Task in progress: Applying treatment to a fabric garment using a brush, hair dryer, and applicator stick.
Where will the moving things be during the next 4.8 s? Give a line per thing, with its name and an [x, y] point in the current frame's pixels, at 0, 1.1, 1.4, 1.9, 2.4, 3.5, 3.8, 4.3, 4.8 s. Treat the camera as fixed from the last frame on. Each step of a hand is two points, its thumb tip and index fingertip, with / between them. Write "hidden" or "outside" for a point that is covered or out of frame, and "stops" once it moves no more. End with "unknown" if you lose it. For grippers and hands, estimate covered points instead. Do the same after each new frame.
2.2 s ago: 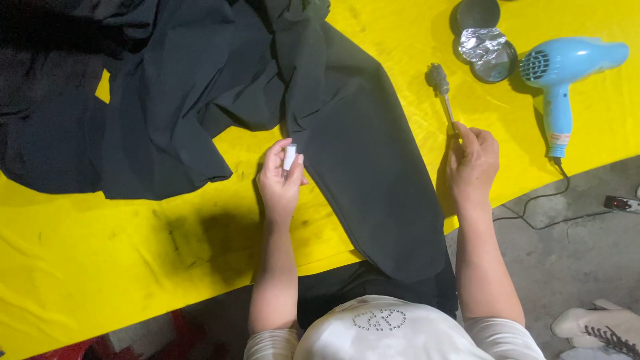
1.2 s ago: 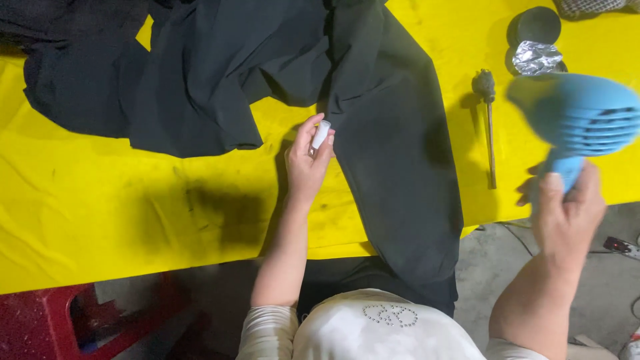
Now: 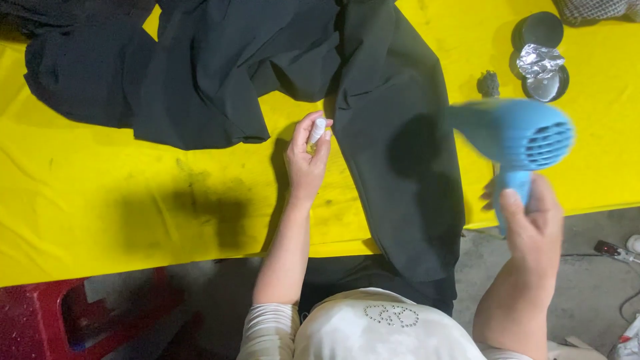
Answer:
small spray bottle with white cap: [315, 135] [324, 133] [326, 132] [332, 133] [336, 130] [332, 126] [319, 126] [356, 116] [477, 26]
light blue hair dryer: [518, 140] [589, 119] stops
applicator stick with gray padded head: [490, 94] [491, 114] [519, 106] [533, 71] [555, 44] [577, 49] [549, 66] [519, 143] [531, 172]
left hand: [328, 133]/[324, 116] [335, 133]/[330, 115] [336, 133]/[332, 115] [343, 132]/[341, 117] [346, 130]/[347, 117] [342, 128]/[342, 114] [331, 124]/[329, 109] [367, 117]/[365, 104] [485, 36]/[488, 11]
right hand: [502, 191]/[498, 170] [480, 141]/[493, 134] [515, 127]/[520, 110] [521, 102]/[524, 89] [557, 75]/[556, 59] [595, 65]/[588, 59] [560, 103]/[561, 83] [521, 178]/[527, 158] [530, 205]/[537, 186]

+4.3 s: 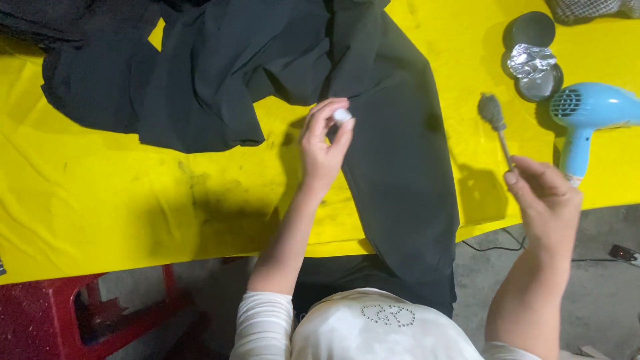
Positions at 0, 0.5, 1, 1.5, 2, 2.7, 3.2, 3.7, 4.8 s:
small spray bottle with white cap: [338, 119] [460, 29] [465, 26] [460, 34] stops
applicator stick with gray padded head: [503, 143] [515, 172] [520, 176] [504, 175] [406, 164] [360, 140] [387, 141] [422, 142] [437, 109]
left hand: [350, 120]/[346, 107] [470, 38]/[471, 14] [474, 31]/[476, 13] [461, 50]/[462, 14] [324, 122]/[308, 99] [325, 107]/[321, 104] stops
right hand: [507, 177]/[512, 157] [517, 205]/[524, 185] [521, 209]/[526, 191] [506, 207]/[510, 190] [424, 192]/[417, 177] [380, 171]/[366, 153] [401, 176]/[397, 154] [438, 179]/[430, 156] [450, 140]/[443, 119]

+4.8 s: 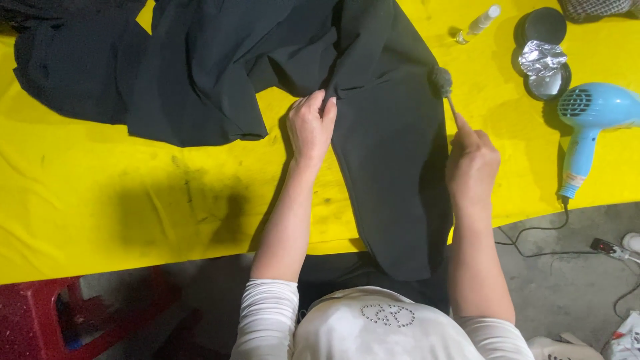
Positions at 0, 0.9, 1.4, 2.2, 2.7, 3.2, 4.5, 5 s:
applicator stick with gray padded head: [451, 105] [382, 123] [389, 118] [443, 131] [445, 122] [437, 109] [500, 116] [497, 117]
right hand: [463, 137]/[457, 116] [402, 157]/[390, 138] [407, 153]/[397, 133] [457, 168]/[448, 149] [457, 159]/[452, 136] [451, 145]/[440, 123] [504, 149]/[506, 126] [524, 101]/[543, 81]

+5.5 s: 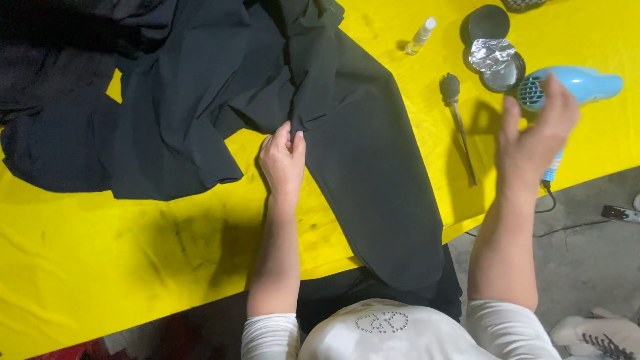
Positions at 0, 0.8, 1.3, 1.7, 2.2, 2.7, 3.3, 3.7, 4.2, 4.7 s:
small spray bottle with white cap: [421, 36] [429, 32] [375, 137] [359, 161] [365, 144] [407, 131] [349, 161] [356, 173] [385, 172] hidden
right hand: [513, 96]/[550, 73] [423, 31]/[429, 27] [367, 158]/[352, 114] [356, 176]/[341, 151] [366, 164]/[357, 135] [401, 142]/[404, 120] [354, 171]/[344, 151] [357, 189]/[348, 141] [370, 183]/[395, 151] [392, 143]/[380, 121]

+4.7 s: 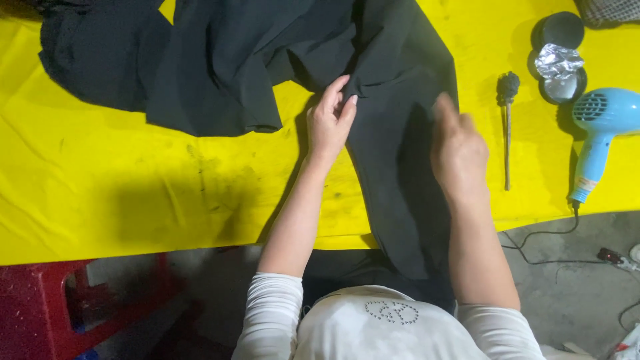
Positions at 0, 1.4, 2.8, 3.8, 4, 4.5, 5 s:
light blue hair dryer: [606, 121] [618, 118] [459, 153] [537, 148] [616, 129] [629, 110] outside
right hand: [445, 126]/[440, 100] [588, 142]/[638, 138] [466, 186]/[449, 183] [512, 189]/[521, 164] [581, 166]/[599, 169] [590, 131]/[619, 141] [509, 136]/[532, 128]

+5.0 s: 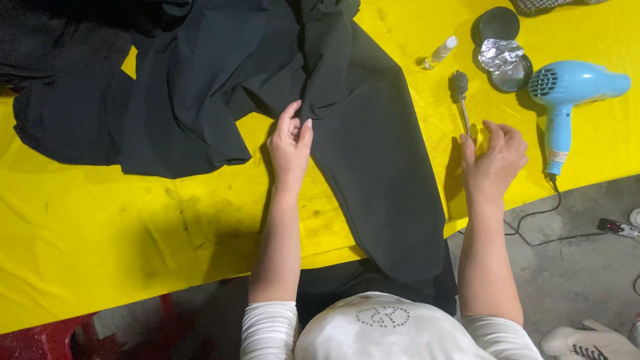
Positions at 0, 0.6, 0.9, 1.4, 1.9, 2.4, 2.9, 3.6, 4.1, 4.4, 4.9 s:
applicator stick with gray padded head: [465, 119] [469, 109] [530, 78] [528, 77] [515, 75] [491, 63] [354, 184] [406, 158] [388, 156] [379, 162] [386, 155]
left hand: [310, 122]/[301, 104] [309, 131]/[298, 121] [314, 133]/[303, 128] [314, 133]/[304, 128] [311, 132]/[302, 130] [317, 134]/[304, 150] [313, 134]/[316, 124] stops
right hand: [467, 132]/[487, 121] [487, 143]/[484, 141] [526, 125]/[530, 110] [543, 81]/[536, 80] [539, 77]/[531, 75] [530, 115]/[528, 95] [393, 216]/[383, 197] [433, 198]/[421, 172] [415, 195]/[402, 168] [419, 206]/[405, 180] [432, 199]/[418, 173]

